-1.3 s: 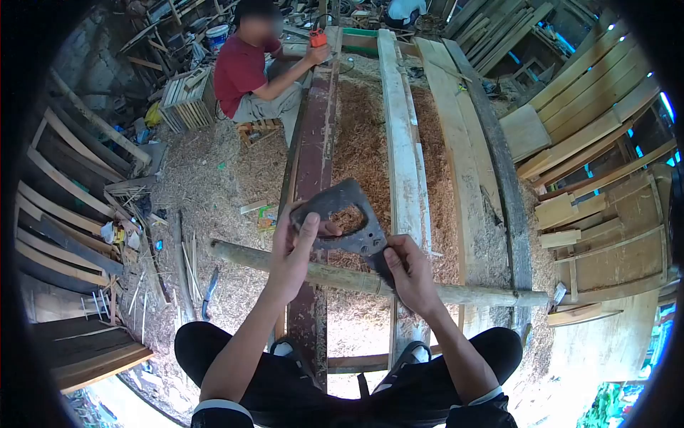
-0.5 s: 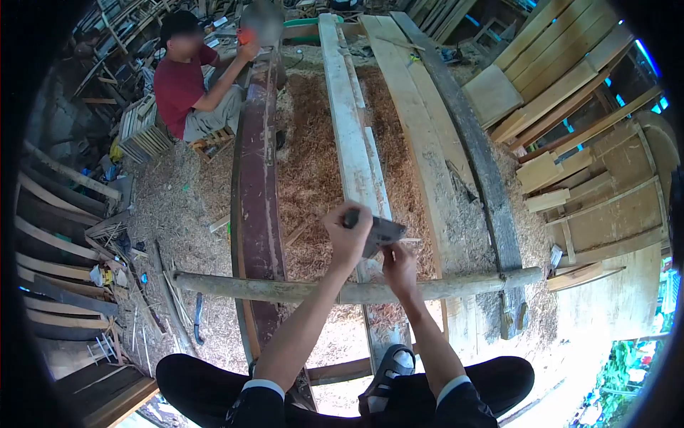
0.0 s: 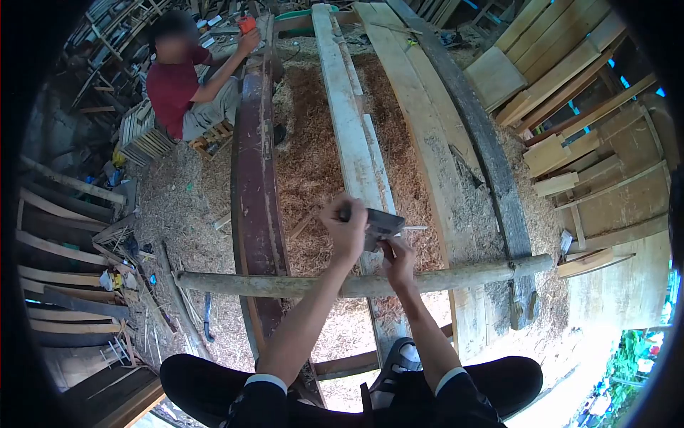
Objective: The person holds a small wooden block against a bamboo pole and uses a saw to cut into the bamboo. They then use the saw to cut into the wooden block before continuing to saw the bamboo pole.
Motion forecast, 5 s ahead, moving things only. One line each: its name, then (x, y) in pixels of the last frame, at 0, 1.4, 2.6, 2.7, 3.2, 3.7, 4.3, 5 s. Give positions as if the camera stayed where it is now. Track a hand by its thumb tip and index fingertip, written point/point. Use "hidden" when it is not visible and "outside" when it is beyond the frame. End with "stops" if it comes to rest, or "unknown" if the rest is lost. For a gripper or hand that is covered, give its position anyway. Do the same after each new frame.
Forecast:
hand saw with dark handle: (376, 228) (377, 211) (386, 213) (385, 215) (390, 211) (386, 217) (383, 222) (336, 205)
left hand: (358, 192)/(358, 208) (354, 178)/(359, 197) (367, 183)/(369, 199) (361, 185)/(365, 200) (359, 181)/(365, 198) (366, 187)/(370, 205) (362, 198)/(365, 216) (375, 280)/(365, 254)
right hand: (387, 243)/(382, 236) (389, 227)/(389, 226) (391, 235)/(389, 234) (396, 234)/(391, 231) (410, 231)/(404, 223) (390, 231)/(401, 213) (389, 223)/(393, 214) (391, 219)/(383, 194)

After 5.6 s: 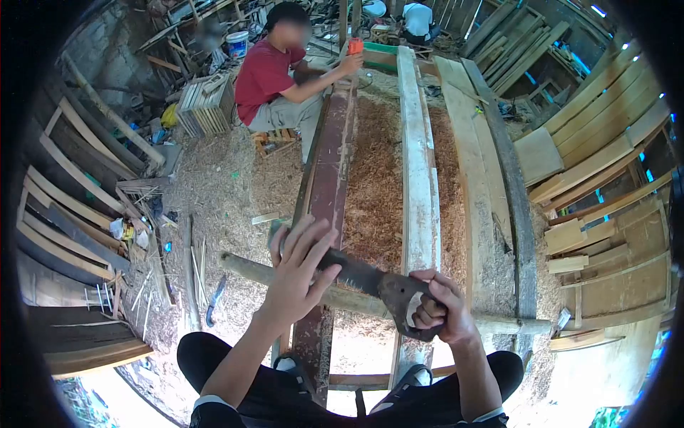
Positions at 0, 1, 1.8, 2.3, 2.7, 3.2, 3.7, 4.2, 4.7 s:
hand saw with dark handle: (369, 280) (363, 307) (374, 315) (373, 301) (374, 291) (374, 308) (374, 300) (373, 322) (373, 303)
bamboo pole: (374, 306) (374, 306) (389, 302) (382, 302) (383, 297) (380, 304) stops
left hand: (336, 264)/(333, 230) (353, 299)/(331, 290) (354, 303)/(360, 279) (353, 295)/(357, 276) (354, 298)/(350, 281) (356, 304)/(351, 285) (355, 295)/(352, 286) (360, 305)/(354, 283) (358, 306)/(354, 283)
right hand: (434, 280)/(414, 273) (414, 314)/(400, 305) (374, 333)/(382, 323) (374, 321)/(385, 307) (374, 306)/(381, 297) (375, 328)/(383, 315) (374, 314)/(380, 307) (373, 343)/(381, 333) (372, 323)/(379, 313)

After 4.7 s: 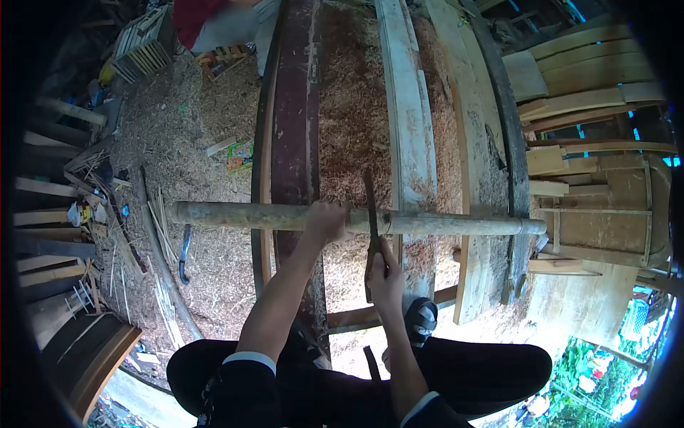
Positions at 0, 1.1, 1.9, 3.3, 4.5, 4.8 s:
hand saw with dark handle: (374, 232) (377, 260) (373, 243) (463, 144) (461, 145) (448, 157)
bamboo pole: (363, 220) (363, 222) (361, 222) (390, 232) stops
left hand: (350, 235)/(341, 206) (350, 233)/(341, 205) (345, 224)/(342, 205) (364, 220)/(345, 211) stops
right hand: (378, 259)/(383, 244) (382, 271)/(388, 252) (380, 259)/(380, 254) (442, 169)/(448, 165) (439, 166)/(444, 163) (431, 177)/(436, 175)

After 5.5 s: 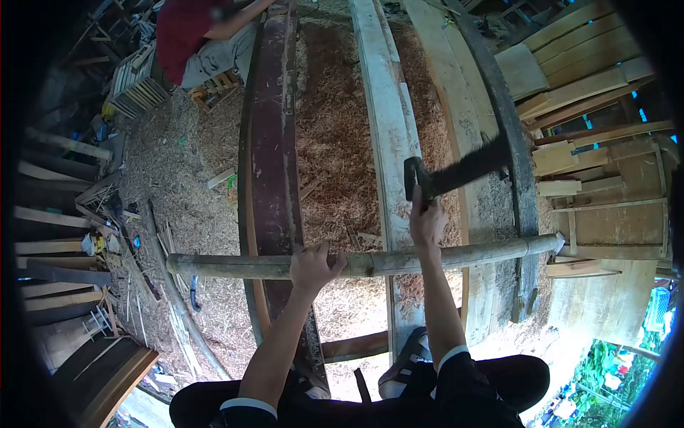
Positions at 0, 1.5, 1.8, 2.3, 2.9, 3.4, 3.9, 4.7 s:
hand saw with dark handle: (447, 179) (436, 186) (447, 165) (440, 157) (399, 187) (424, 188) (424, 226) (357, 298)
bamboo pole: (366, 264) (367, 264) (363, 263) (363, 264) (366, 264) (372, 265) (375, 263) (371, 205)
left hand: (340, 249)/(324, 248) (337, 250)/(323, 245) (339, 250)/(325, 244) (341, 251)/(327, 241) (342, 246)/(325, 244) (339, 247)/(324, 248) (320, 249)/(318, 244) (341, 287)/(325, 269)
right hand: (410, 188)/(417, 186) (407, 191)/(412, 204) (416, 181)/(421, 190) (413, 175)/(419, 188) (402, 193)/(405, 195) (420, 223)/(426, 222) (447, 266)/(433, 264) (412, 308)/(399, 277)

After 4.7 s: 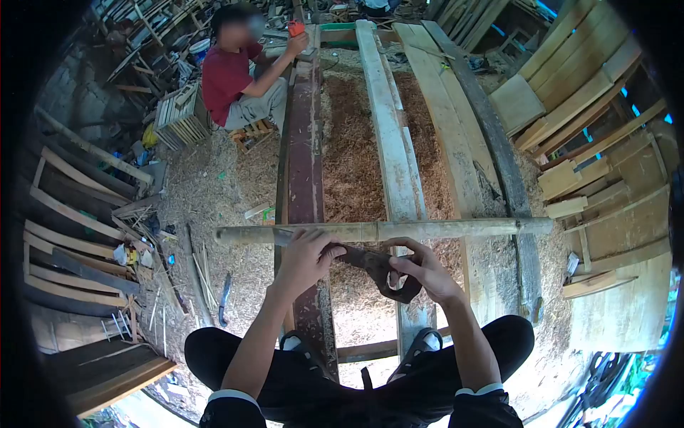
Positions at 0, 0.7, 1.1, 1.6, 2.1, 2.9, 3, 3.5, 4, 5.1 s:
hand saw with dark handle: (356, 257) (405, 193) (393, 204) (395, 215) (382, 227) (368, 244) (368, 244) (365, 242) (362, 244) (356, 267)
left hand: (346, 250)/(336, 239) (333, 218)/(320, 193) (340, 223)/(337, 207) (350, 232)/(347, 217) (349, 235)/(347, 213) (346, 234)/(342, 231) (344, 233)/(339, 231) (355, 231)/(337, 230) (354, 237)/(333, 232) (353, 257)/(332, 251)
right hand: (391, 259)/(385, 245) (416, 200)/(417, 201) (408, 210)/(412, 207) (410, 217)/(413, 218) (410, 227)/(409, 228) (412, 233)/(414, 236) (411, 233)/(413, 237) (420, 228)/(405, 227) (408, 237)/(403, 237) (405, 261)/(400, 262)

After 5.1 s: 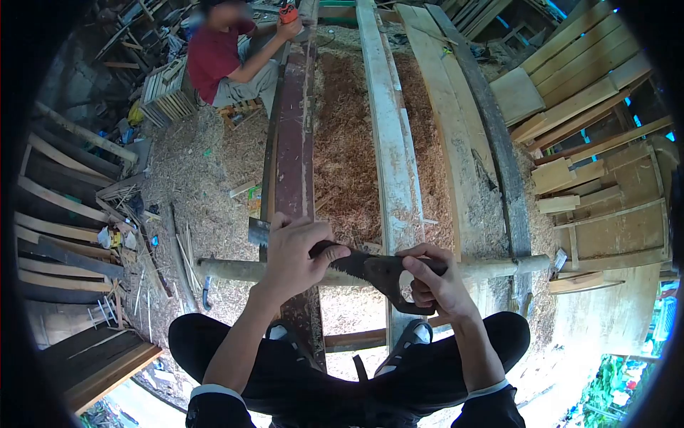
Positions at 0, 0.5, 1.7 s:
hand saw with dark handle: (353, 262) (348, 254) (402, 193)
bamboo pole: (369, 274) (369, 274) (384, 270)
left hand: (350, 251)/(325, 243) (346, 247)/(327, 238) (347, 286)/(349, 260)
right hand: (408, 258)/(401, 259) (406, 245)/(395, 248) (400, 231)/(403, 213)

